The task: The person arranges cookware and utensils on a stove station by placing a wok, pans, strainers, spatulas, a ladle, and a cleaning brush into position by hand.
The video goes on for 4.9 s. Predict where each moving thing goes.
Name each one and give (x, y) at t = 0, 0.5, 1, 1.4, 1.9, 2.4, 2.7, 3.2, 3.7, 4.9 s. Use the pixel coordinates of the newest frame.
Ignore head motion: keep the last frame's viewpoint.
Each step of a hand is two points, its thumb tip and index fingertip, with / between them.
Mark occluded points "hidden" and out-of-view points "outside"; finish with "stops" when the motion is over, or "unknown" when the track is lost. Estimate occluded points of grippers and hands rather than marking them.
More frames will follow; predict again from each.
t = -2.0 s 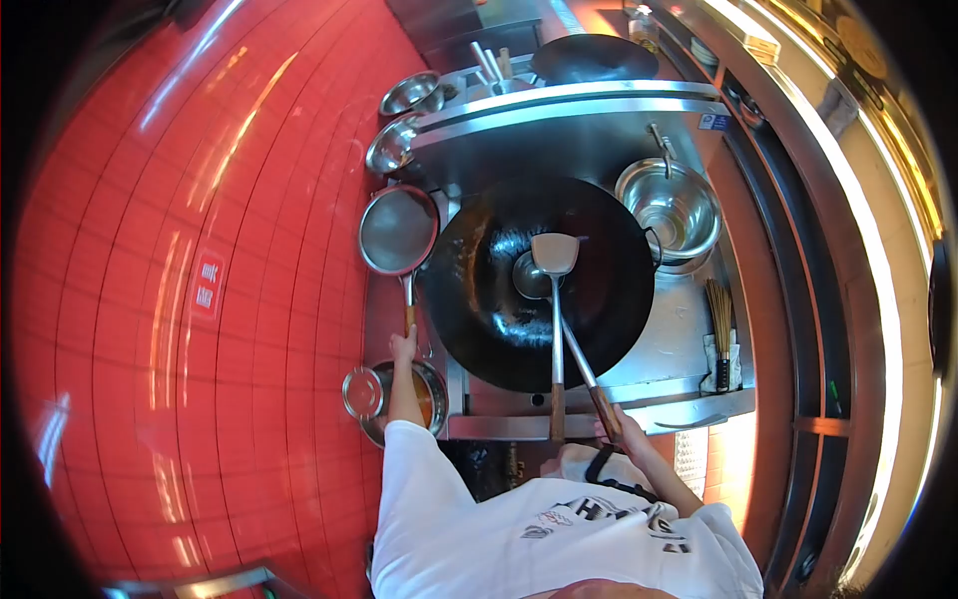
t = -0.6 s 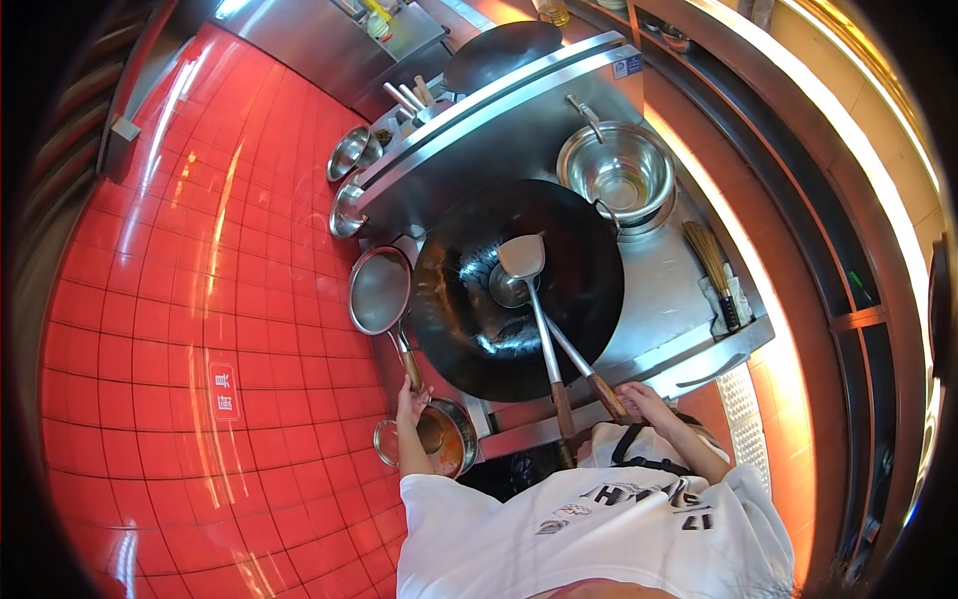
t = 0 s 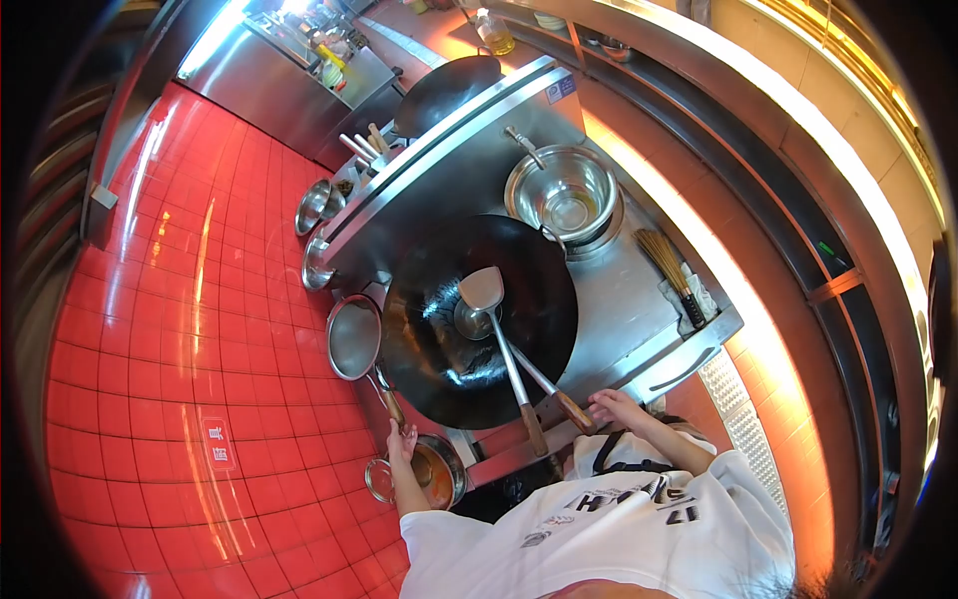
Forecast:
round wire-handled mesh strainer: (355, 338) (355, 338) (355, 338) (355, 338) (351, 335) (350, 336) (349, 337) (314, 328) (336, 325) (479, 303)
left hand: (390, 418)/(402, 422) (391, 417)/(399, 419) (391, 416)/(398, 421) (397, 413)/(402, 421) (383, 406)/(390, 411) (384, 399)/(393, 401) (375, 402)/(389, 399) (355, 402)/(367, 402) (404, 466)/(421, 470) (498, 427)/(511, 431)
right hand: (598, 396)/(591, 399) (604, 392)/(597, 396) (604, 390)/(597, 395) (609, 385)/(602, 390) (610, 383)/(603, 387) (614, 386)/(606, 389) (614, 386)/(607, 389) (617, 387)/(610, 390) (609, 386)/(602, 390) (622, 372)/(614, 374)

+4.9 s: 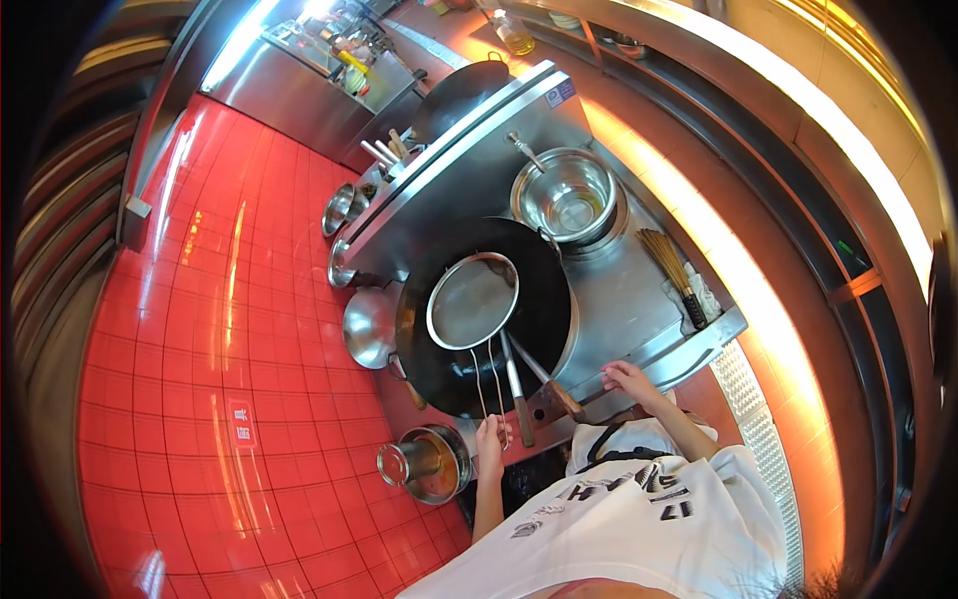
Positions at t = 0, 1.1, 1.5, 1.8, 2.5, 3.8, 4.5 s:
large steel skimmer with wooden handle: (371, 328) (371, 328) (337, 333) (336, 345) (301, 350) (463, 306) (451, 298)
long steel ladle with wooden grip: (531, 364) (531, 364) (531, 364) (531, 364) (531, 364) (531, 364) (541, 319)
left hand: (489, 415)/(501, 421) (411, 385)/(413, 391) (409, 386)/(412, 389) (403, 396)/(402, 397) (369, 439)/(368, 438) (490, 403)/(492, 405) (474, 402)/(483, 392)
right hand: (610, 369)/(603, 371) (591, 392)/(589, 397) (603, 396)/(601, 399) (600, 399)/(598, 401) (609, 386)/(604, 390) (623, 371)/(618, 372) (618, 303)/(599, 308)

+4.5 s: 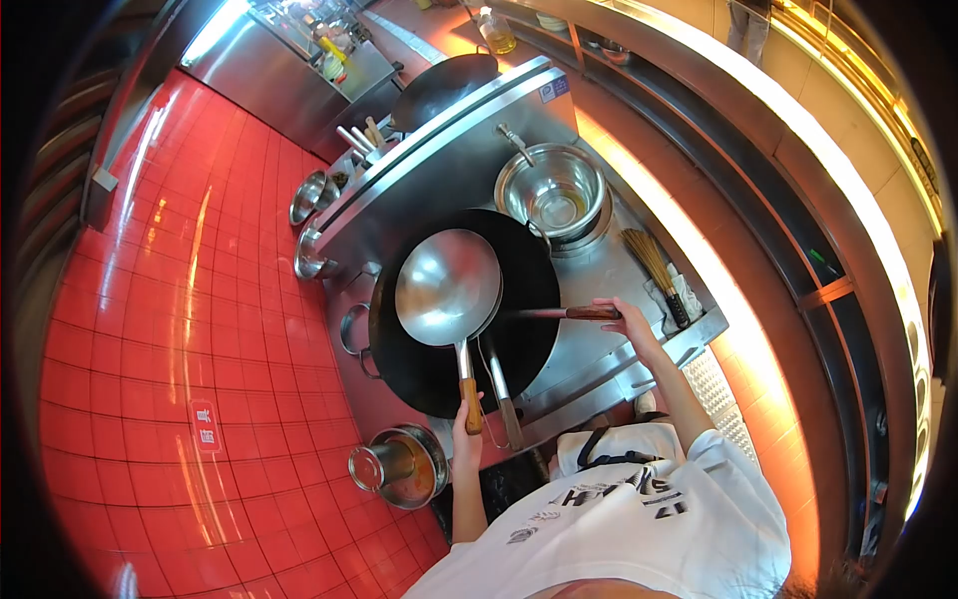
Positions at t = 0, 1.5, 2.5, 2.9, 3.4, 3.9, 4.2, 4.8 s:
long steel ladle with wooden grip: (539, 313) (526, 379) stops
left hand: (463, 401)/(470, 390) (491, 399)/(499, 393) (681, 396)/(681, 400) (790, 351)/(788, 346) (778, 276)/(773, 273) (736, 226)/(728, 232) (737, 192)/(731, 196) (658, 219)/(656, 224)
right hand: (618, 298)/(597, 303) (560, 407)/(554, 397) (730, 378)/(720, 375) (810, 360)/(802, 354) (810, 280)/(801, 277) (776, 237)/(763, 232) (765, 177)/(751, 179) (692, 149)/(687, 155)

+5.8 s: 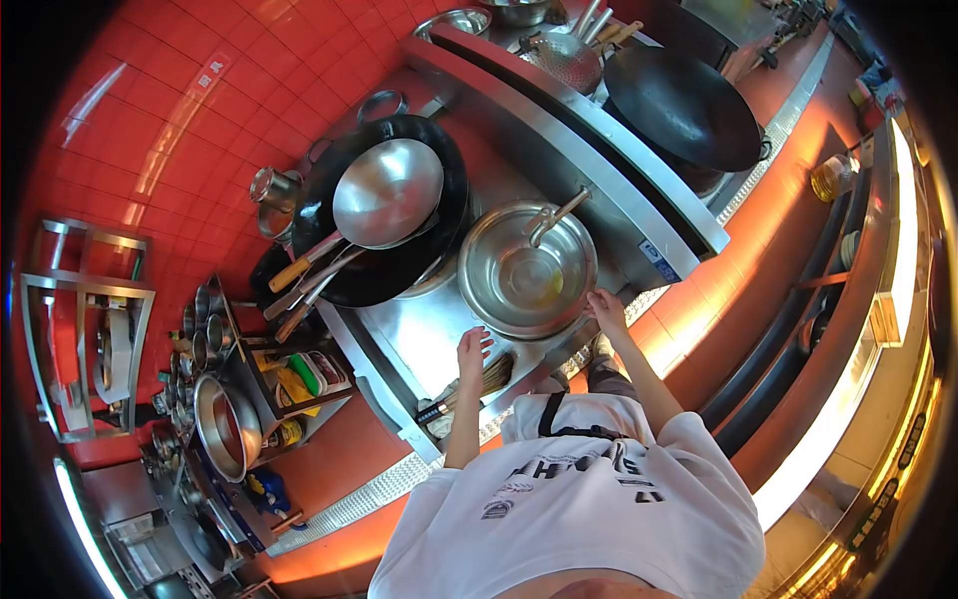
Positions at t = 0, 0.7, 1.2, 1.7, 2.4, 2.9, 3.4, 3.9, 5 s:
left hand: (476, 329)/(483, 328) (457, 332)/(462, 331) (472, 349)/(483, 347) (475, 341)/(483, 340) (486, 341)/(495, 343) (516, 350)/(524, 351) (690, 346)/(692, 357) (766, 283)/(769, 278) (821, 154)/(816, 148)
right hand: (590, 293)/(589, 296) (598, 318)/(595, 321) (608, 312)/(603, 318) (608, 310)/(603, 315) (601, 329)/(596, 334) (614, 347)/(608, 347) (721, 337)/(715, 337) (765, 302)/(755, 304) (829, 159)/(823, 159)

